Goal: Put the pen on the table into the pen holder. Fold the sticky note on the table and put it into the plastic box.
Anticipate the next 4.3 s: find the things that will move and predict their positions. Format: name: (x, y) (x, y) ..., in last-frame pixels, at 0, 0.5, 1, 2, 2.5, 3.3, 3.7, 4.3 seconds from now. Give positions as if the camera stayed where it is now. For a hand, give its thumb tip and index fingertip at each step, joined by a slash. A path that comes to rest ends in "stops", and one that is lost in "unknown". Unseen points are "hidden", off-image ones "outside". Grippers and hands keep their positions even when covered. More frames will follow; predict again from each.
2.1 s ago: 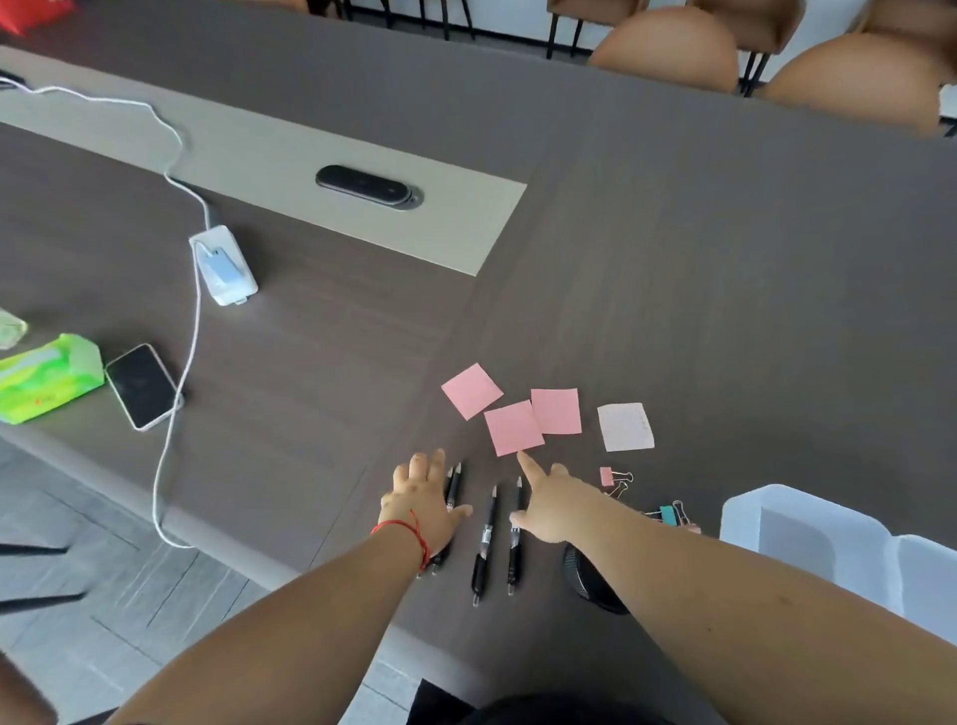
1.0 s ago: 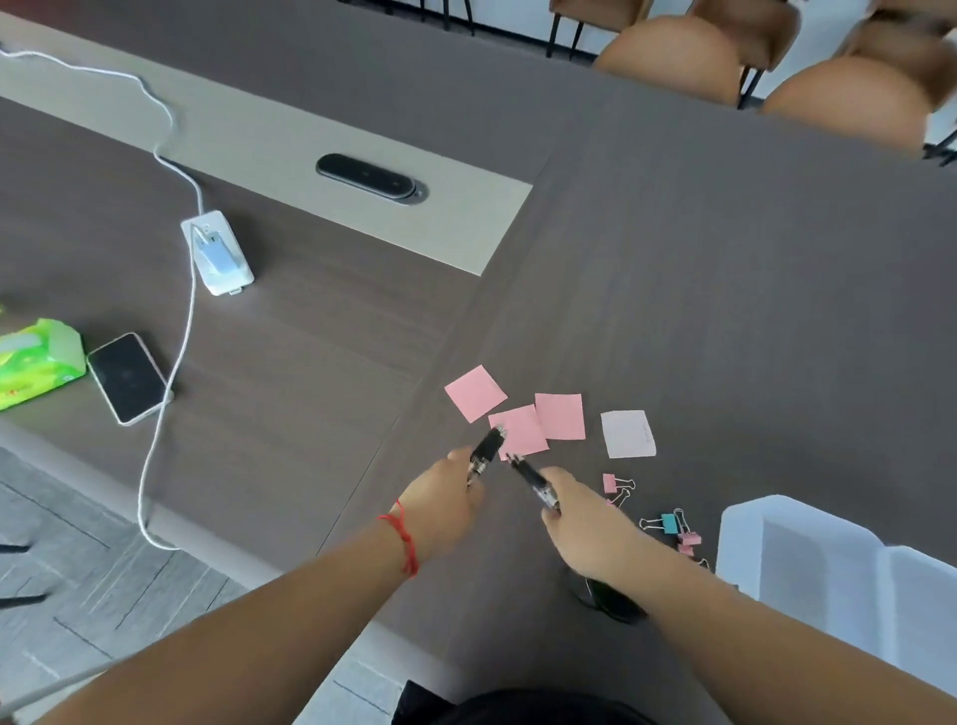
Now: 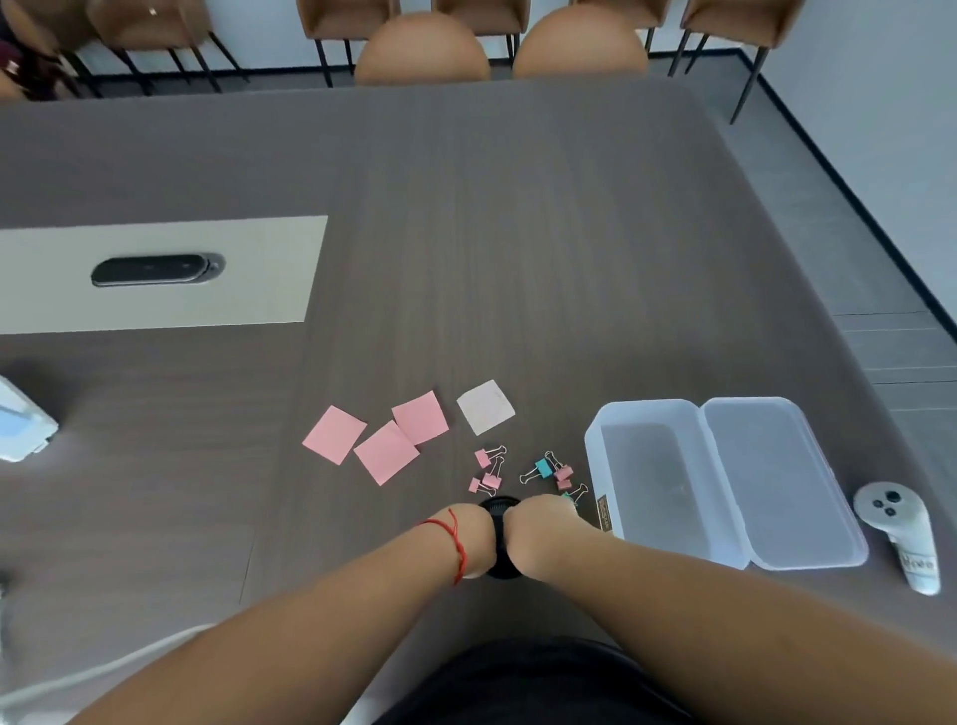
pair of black pens: (431, 528) (487, 538) (477, 552) stops
pair of black pens: (475, 529) (518, 544) stops
pink sticky note: (333, 433) (333, 433) (333, 432) (322, 437) (344, 433) (388, 404) (526, 377) (613, 460)
pink sticky note: (386, 451) (386, 451) (386, 451) (344, 434) (353, 430) hidden hidden hidden
pink sticky note: (420, 417) (420, 417) (420, 417) (410, 407) (377, 401) hidden hidden hidden
pale pink sticky note: (484, 407) (484, 407) (485, 407) (419, 433) (393, 422) (419, 413) (556, 402) (633, 476)
left hand: (471, 553)/(467, 550) (489, 540)/(487, 513) (378, 459)/(347, 454) (311, 444)/(302, 443) (329, 450)/(320, 448) (397, 435)/(406, 403) (533, 436)/(552, 403) (535, 444)/(537, 430)
right hand: (526, 539)/(519, 523) (521, 515)/(529, 504) (499, 410)/(521, 398) (429, 414)/(440, 410) (395, 403)/(401, 413) (416, 392)/(422, 394) (557, 389)/(569, 375) (652, 467)/(652, 459)

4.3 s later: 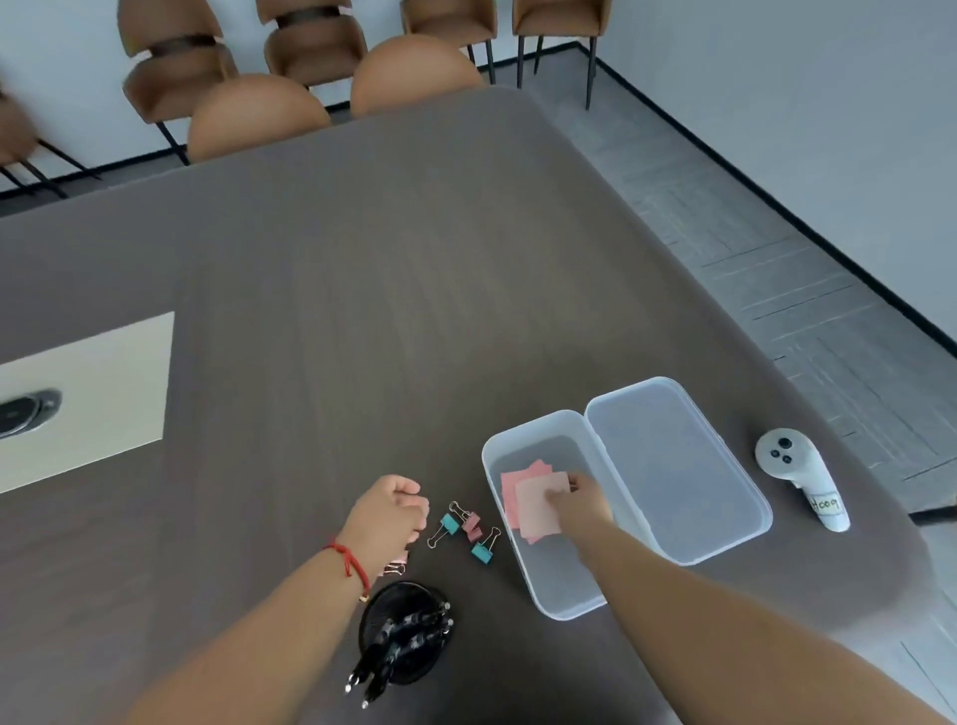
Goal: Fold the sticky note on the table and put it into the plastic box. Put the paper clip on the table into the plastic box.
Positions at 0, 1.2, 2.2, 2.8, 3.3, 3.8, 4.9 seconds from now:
pale pink sticky note: (541, 504) (531, 480) stops
bunch of pink binder clips: (396, 562) (401, 545) (386, 569) (368, 563) (547, 475) (557, 491) (540, 498)
teal and pink binder clips: (453, 522) (446, 522) (445, 547) (481, 476) (569, 501) (570, 522) (565, 514)
pink binder clip: (474, 534) (474, 534) (474, 534) (474, 534) hidden hidden (431, 541)
left hand: (416, 514)/(418, 495) (402, 559)/(408, 529) (385, 574)/(386, 564) (366, 567)/(372, 569) (551, 492)/(556, 478) (548, 498)/(560, 492) (429, 544)/(434, 543)
right hand: (551, 492)/(553, 481) (470, 576)/(439, 516) (455, 547)/(449, 527) (483, 481)/(470, 474) (567, 511)/(561, 494) (570, 535)/(564, 502) (468, 584)/(456, 560)

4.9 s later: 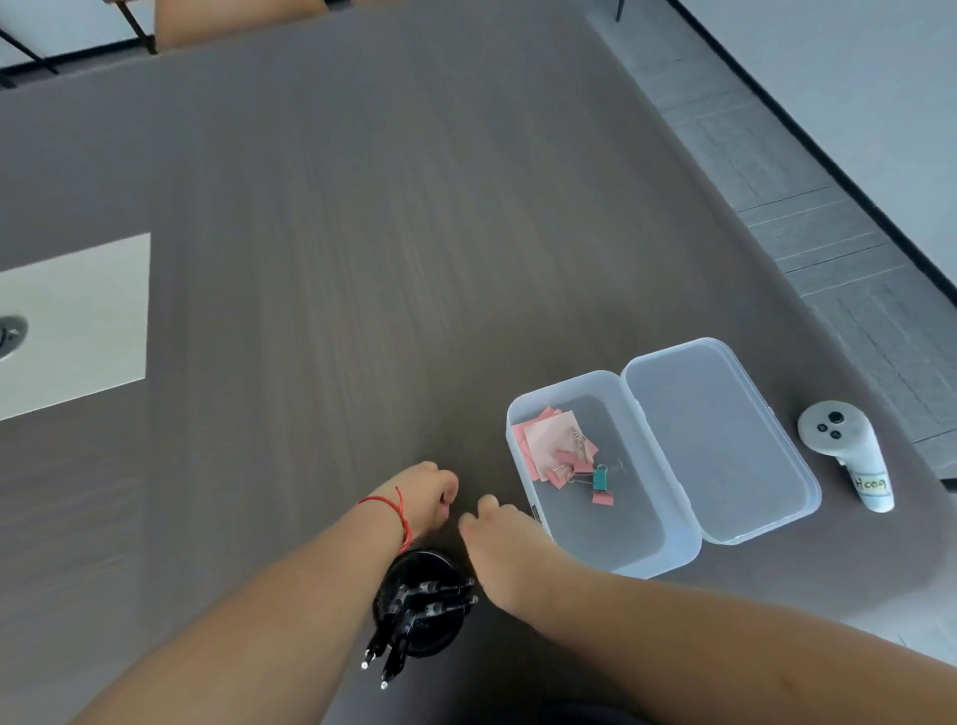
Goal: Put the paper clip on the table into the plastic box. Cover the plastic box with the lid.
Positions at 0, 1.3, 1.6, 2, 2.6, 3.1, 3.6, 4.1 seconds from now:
translucent plastic box lid: (721, 439) (721, 439) (715, 441) (744, 438) (614, 487) (605, 486) stops
left hand: (444, 503)/(448, 502) (514, 443)/(513, 418) (527, 494)/(525, 448) (529, 512)/(529, 449) (492, 529)/(490, 467) (411, 492)/(414, 436) (399, 482)/(403, 428) (385, 493)/(392, 441)
right hand: (490, 552)/(475, 524) (756, 480)/(785, 456) (767, 501)/(815, 482) (848, 536)/(867, 492) (640, 657)/(632, 617) (613, 613)/(591, 580) (624, 573)/(603, 545) (606, 591)/(599, 559)

